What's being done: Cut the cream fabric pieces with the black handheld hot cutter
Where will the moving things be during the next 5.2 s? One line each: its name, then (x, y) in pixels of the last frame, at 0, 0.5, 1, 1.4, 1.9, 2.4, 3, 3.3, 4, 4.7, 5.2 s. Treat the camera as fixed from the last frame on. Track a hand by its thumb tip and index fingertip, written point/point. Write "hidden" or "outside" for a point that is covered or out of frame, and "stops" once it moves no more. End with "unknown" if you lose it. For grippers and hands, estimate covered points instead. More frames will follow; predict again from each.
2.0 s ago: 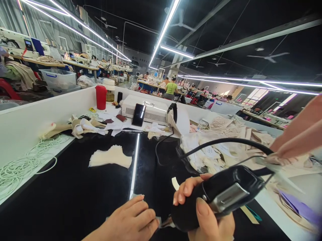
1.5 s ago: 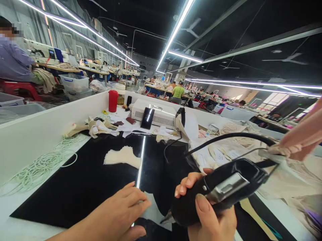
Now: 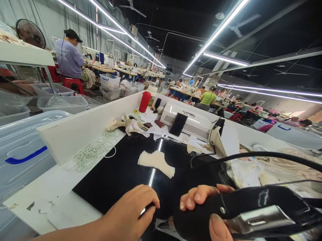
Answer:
black handheld hot cutter: hidden (269, 219) (271, 215) (263, 211) (271, 222) (268, 230) (272, 229) (258, 228) (289, 224) (282, 222) (274, 222)
thin cream fabric piece: (169, 229) (173, 230) (184, 232) (180, 231) (178, 234) (172, 233) (172, 233) (171, 236) (179, 226) (174, 216) (174, 221)
left hand: (148, 209)/(158, 213) (146, 217)/(160, 232) (164, 231)/(187, 218) (163, 240)/(183, 220) outside/(184, 220) outside/(185, 219) outside/(184, 217) outside/(188, 220) (158, 218)/(161, 222) (162, 188)/(169, 197) outside/(187, 225)

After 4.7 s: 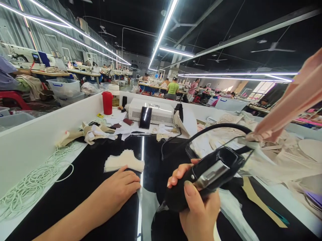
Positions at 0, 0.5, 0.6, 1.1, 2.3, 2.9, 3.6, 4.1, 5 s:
black handheld hot cutter: (205, 177) (202, 179) (204, 179) (202, 178) (213, 201) (226, 180) (205, 187) (203, 187) hidden
thin cream fabric piece: (148, 209) (149, 213) (148, 213) (149, 215) (149, 217) (156, 213) (153, 209) (152, 208) (149, 211)
left hand: (133, 187)/(142, 193) outside/(160, 211) outside/(159, 210) outside/(159, 210) outside/(161, 212) (146, 220)/(150, 228) (145, 224)/(152, 228) (141, 240)/(153, 222) outside/(151, 223)
right hand: (185, 177)/(192, 164) (183, 179)/(190, 166) (184, 179)/(190, 166) (183, 179)/(190, 167) (191, 205)/(192, 180) (202, 176)/(212, 166) (181, 186)/(187, 170) (182, 190)/(187, 171) unknown

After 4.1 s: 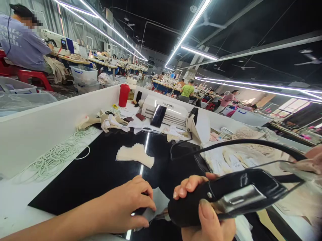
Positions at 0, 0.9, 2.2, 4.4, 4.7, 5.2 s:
black handheld hot cutter: (227, 196) hidden (256, 198) (250, 181) stops
thin cream fabric piece: (157, 204) (155, 206) (162, 206) (143, 165) (137, 155) (135, 153)
left hand: (144, 229)/(158, 217) (144, 240)/(156, 217) outside/(168, 216) (142, 169)/(144, 159) (134, 149)/(139, 143) (131, 149)/(137, 142)

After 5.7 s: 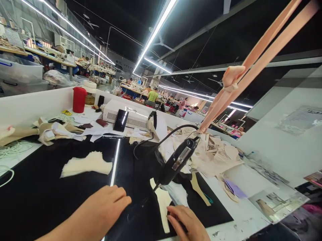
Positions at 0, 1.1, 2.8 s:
thin cream fabric piece: (163, 201) (165, 204) (111, 229)
left hand: (113, 203)/(128, 205) (159, 233)/(156, 223) (115, 210)/(108, 213)

